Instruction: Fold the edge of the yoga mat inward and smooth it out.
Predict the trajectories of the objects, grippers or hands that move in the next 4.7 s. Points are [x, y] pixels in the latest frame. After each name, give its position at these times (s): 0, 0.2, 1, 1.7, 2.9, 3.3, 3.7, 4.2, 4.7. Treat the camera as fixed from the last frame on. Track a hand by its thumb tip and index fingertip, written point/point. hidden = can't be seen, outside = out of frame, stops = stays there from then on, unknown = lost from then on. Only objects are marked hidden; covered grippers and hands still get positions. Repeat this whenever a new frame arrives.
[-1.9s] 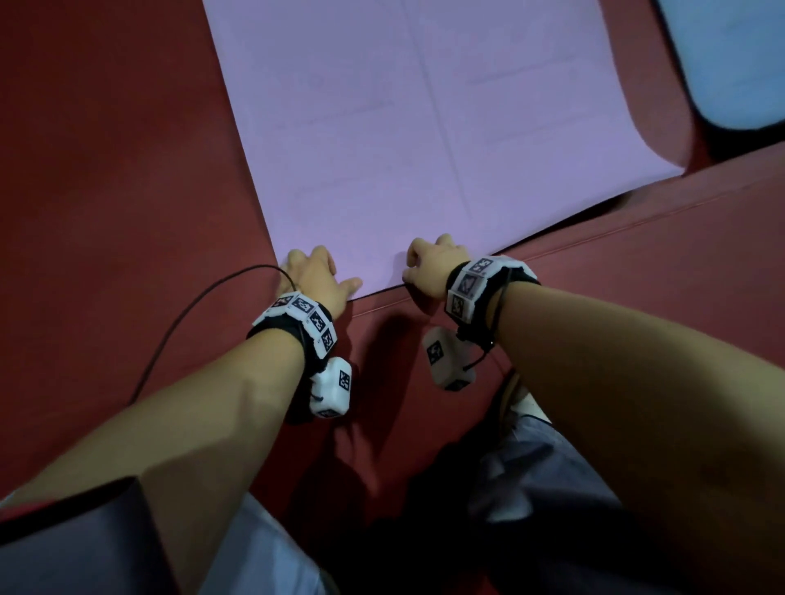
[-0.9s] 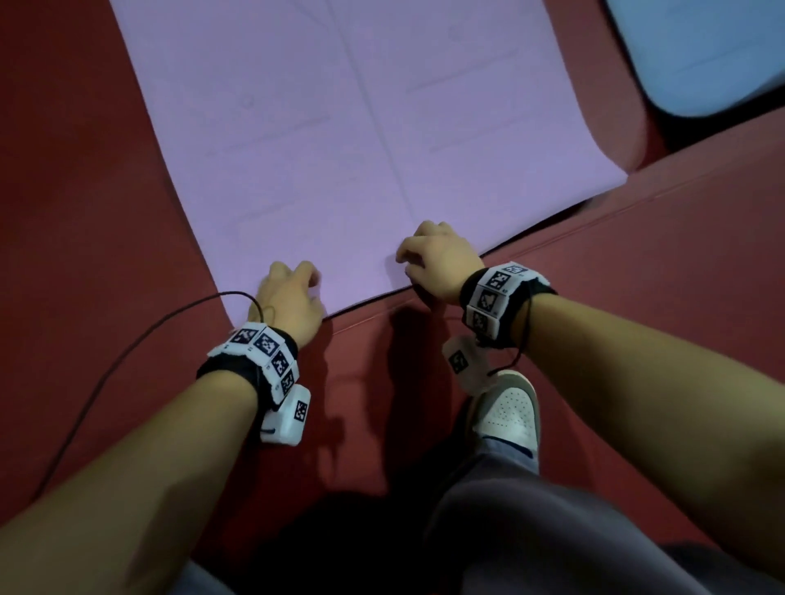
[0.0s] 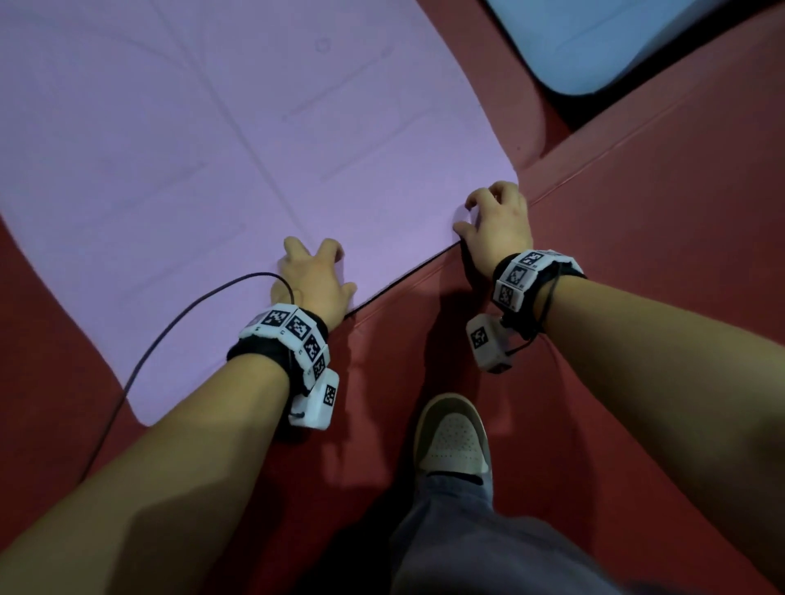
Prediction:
purple yoga mat: [239, 159] [239, 157] [216, 166] [190, 164] [187, 167] [190, 171] [199, 179] [198, 184] [183, 174]
left hand: [353, 282]/[336, 260] [352, 284]/[336, 259] [225, 347]/[206, 342] [171, 359]/[133, 354] [132, 294]/[168, 306] [136, 308]/[173, 307] [135, 314]/[174, 311] [146, 322]/[167, 323] [129, 299]/[172, 303]
right hand: [459, 225]/[470, 209] [459, 224]/[473, 206] [286, 356]/[290, 309] [283, 289]/[260, 278] [301, 300]/[276, 283] [300, 303]/[276, 287] [304, 308]/[280, 291] [302, 307]/[281, 292] [257, 297]/[259, 256]

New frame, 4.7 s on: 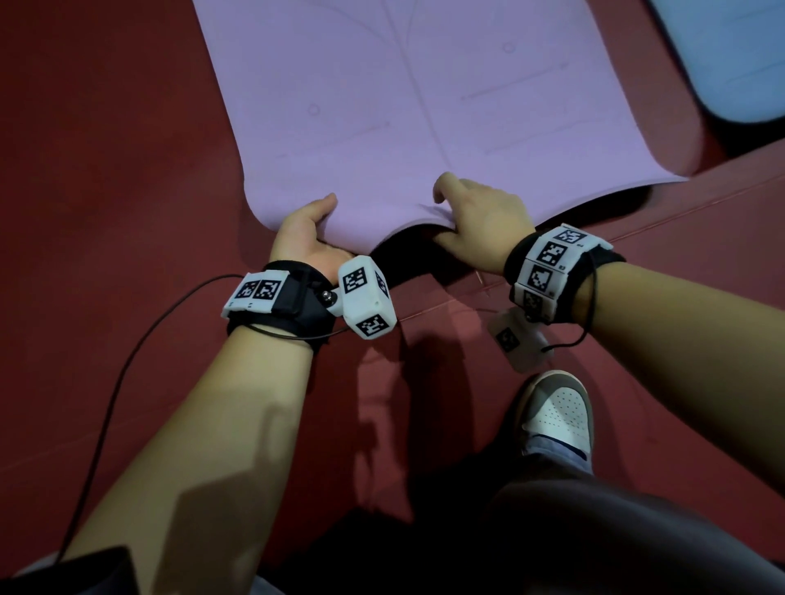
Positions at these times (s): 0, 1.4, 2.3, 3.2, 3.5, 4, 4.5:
purple yoga mat: [423, 110] [435, 103] [439, 81] [418, 78] [412, 79] [405, 95] [414, 111]
left hand: [350, 202]/[373, 216] [503, 229]/[511, 210] [504, 193]/[528, 148] [501, 213]/[547, 158] [505, 215]/[536, 151] [477, 254]/[500, 193] [451, 246]/[473, 209]
right hand: [432, 231]/[440, 198] [640, 212]/[641, 191] [631, 176]/[647, 161] [607, 125]/[619, 121] [605, 81]/[584, 97] [612, 112]/[626, 162] [538, 248]/[523, 203]

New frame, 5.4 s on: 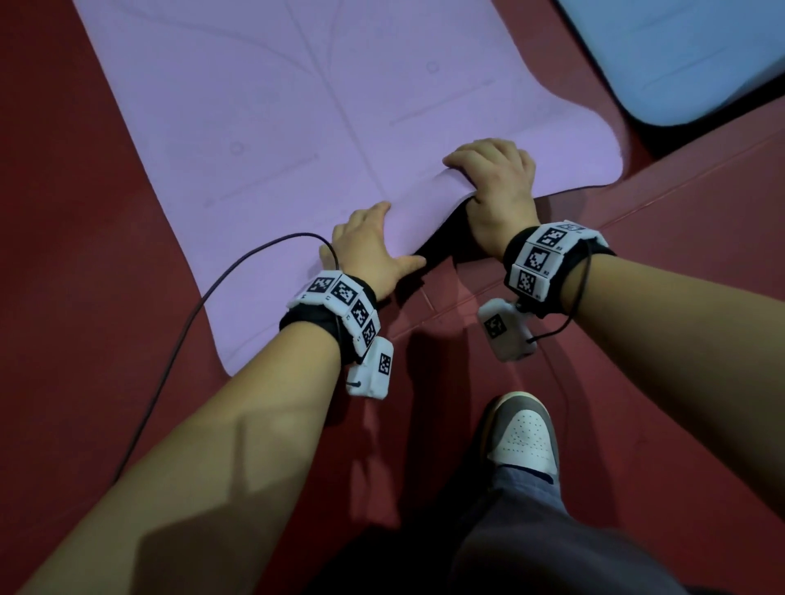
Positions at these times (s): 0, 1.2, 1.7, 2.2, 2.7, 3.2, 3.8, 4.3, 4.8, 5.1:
purple yoga mat: [331, 135] [331, 115] [336, 118] [324, 102] [338, 134] [341, 163] hidden hidden hidden hidden
left hand: [422, 255]/[385, 204] [411, 236]/[388, 203] [358, 221]/[345, 230] [345, 181]/[333, 182] [399, 279]/[375, 240] [413, 300]/[389, 262] [429, 317]/[400, 282] unknown
right hand: [479, 202]/[449, 164] [415, 182]/[436, 166] [426, 212]/[439, 173] [420, 153]/[441, 139] [449, 254]/[458, 217] [459, 287]/[456, 248] [565, 228]/[574, 199] unknown

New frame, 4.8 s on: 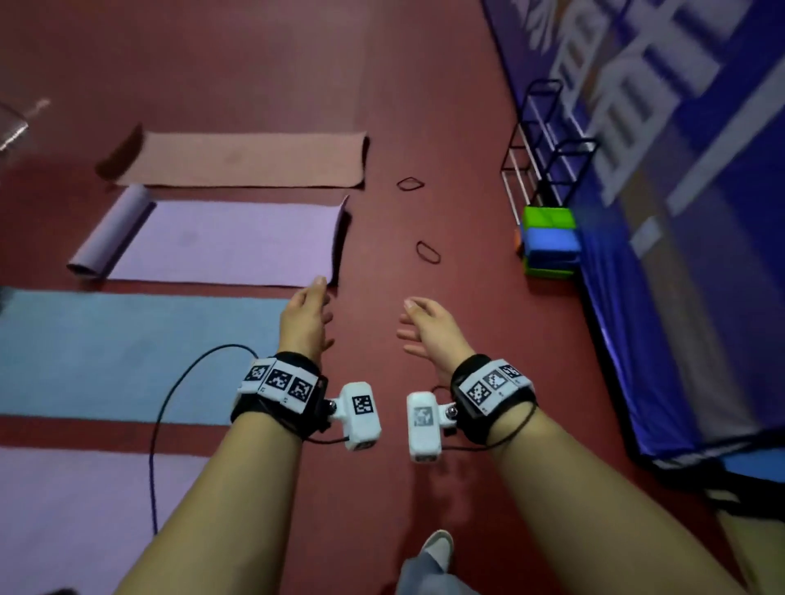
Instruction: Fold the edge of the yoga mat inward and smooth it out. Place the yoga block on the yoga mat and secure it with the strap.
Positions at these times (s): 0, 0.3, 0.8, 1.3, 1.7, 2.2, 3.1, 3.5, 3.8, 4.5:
green yoga block: [548, 218] [548, 218] [548, 218] [548, 218] [548, 218] [548, 218] [551, 216] [554, 204] [541, 191] [463, 154]
blue yoga block: [552, 240] [552, 240] [552, 240] [552, 240] [552, 240] [552, 240] [555, 240] [558, 233] [553, 219] [489, 171]
left hand: [321, 280]/[330, 287] [449, 206]/[450, 217] [496, 113]/[495, 122] [545, 73]/[542, 80] [557, 74]/[555, 79] [558, 138]/[554, 143] [530, 212]/[524, 215] [545, 199]/[528, 203] [538, 189]/[528, 192] [456, 154]/[447, 161]
right hand: [406, 303]/[404, 301] [530, 250]/[523, 253] [557, 152]/[555, 158] [582, 114]/[580, 119] [596, 103]/[593, 103] [582, 153]/[581, 156] [541, 238]/[538, 248] [551, 233]/[549, 242] [559, 216]/[552, 227] [497, 167]/[491, 173]

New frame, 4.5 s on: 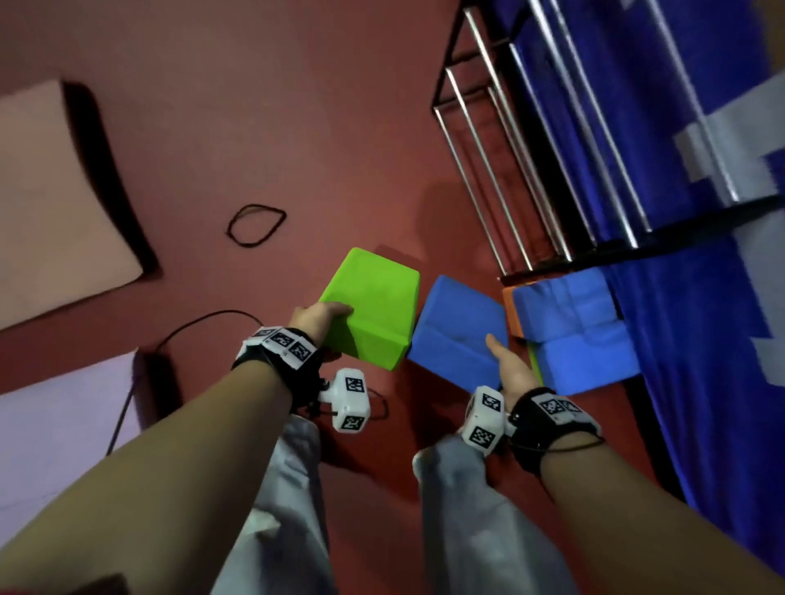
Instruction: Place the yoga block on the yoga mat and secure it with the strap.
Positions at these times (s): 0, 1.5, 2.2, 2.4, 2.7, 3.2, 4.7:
green yoga block: [372, 305] [89, 194] [136, 221] [145, 216] stops
blue yoga block: [460, 332] [98, 128] [135, 160] [104, 124] [51, 106] [88, 106] [90, 109]
black loop strap: [255, 224] [255, 224] [255, 224] [255, 224] [255, 224] [255, 224] [237, 205]
left hand: [353, 309]/[331, 314] [62, 221]/[63, 224] [108, 212]/[107, 213] [99, 199]/[87, 195] [64, 159]/[46, 147] [91, 158]/[78, 144] [203, 213]/[208, 210]
right hand: [484, 337]/[468, 347] [106, 130]/[122, 142] [145, 184]/[164, 173] [118, 151]/[136, 145] [72, 121]/[89, 116] [109, 125]/[127, 124] [237, 207]/[248, 206]

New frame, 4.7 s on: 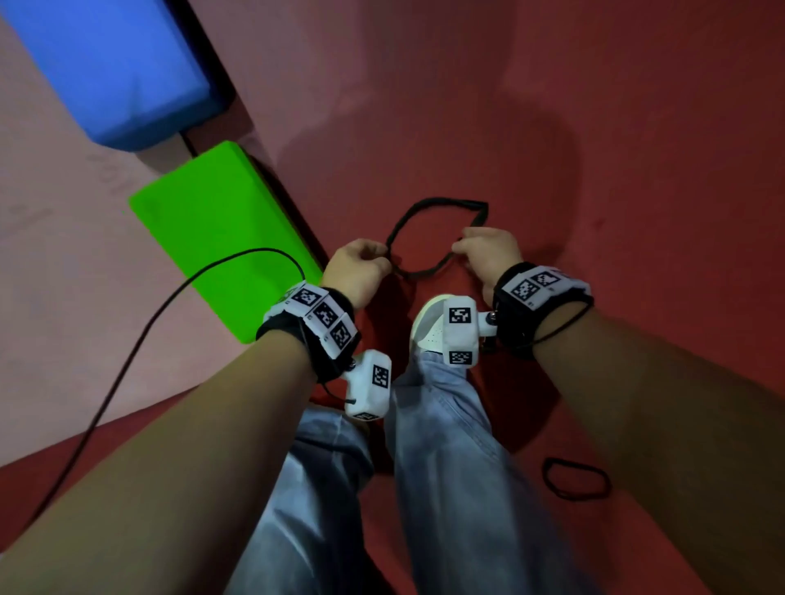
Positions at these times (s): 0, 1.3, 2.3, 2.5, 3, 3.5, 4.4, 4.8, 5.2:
black loop strap: [435, 237] [237, 165] stops
left hand: [388, 265]/[390, 253] [138, 204]/[135, 175] unknown
right hand: [445, 245]/[451, 234] [197, 161]/[196, 159] unknown

